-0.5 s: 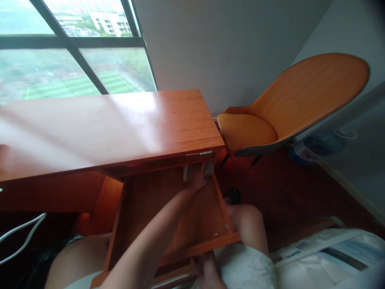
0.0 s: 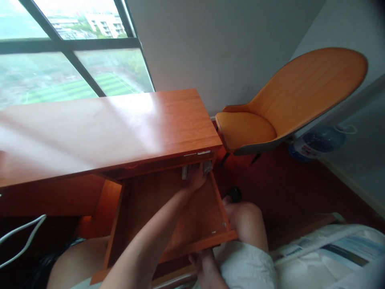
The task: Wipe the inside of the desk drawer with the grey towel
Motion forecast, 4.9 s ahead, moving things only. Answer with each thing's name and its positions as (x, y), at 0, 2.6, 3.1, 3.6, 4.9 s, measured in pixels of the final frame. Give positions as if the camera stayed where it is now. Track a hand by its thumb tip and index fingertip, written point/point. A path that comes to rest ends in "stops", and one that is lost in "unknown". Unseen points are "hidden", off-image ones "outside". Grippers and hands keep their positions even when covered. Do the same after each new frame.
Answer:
grey towel: (202, 169) (177, 251) (144, 260) (124, 250) hidden
wooden desk drawer: (170, 213) hidden (177, 215) (175, 214) (178, 216)
left hand: (205, 175)/(204, 160) (183, 283)/(185, 255) (131, 273)/(142, 269) (116, 279)/(116, 275) unknown

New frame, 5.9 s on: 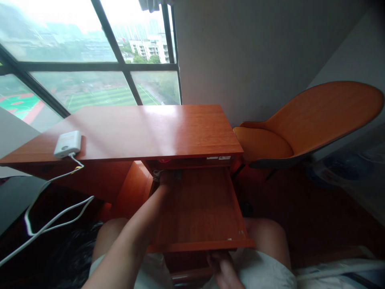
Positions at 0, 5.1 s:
grey towel: (169, 174) (140, 225)
left hand: (177, 174)/(175, 171) (149, 217)/(156, 217)

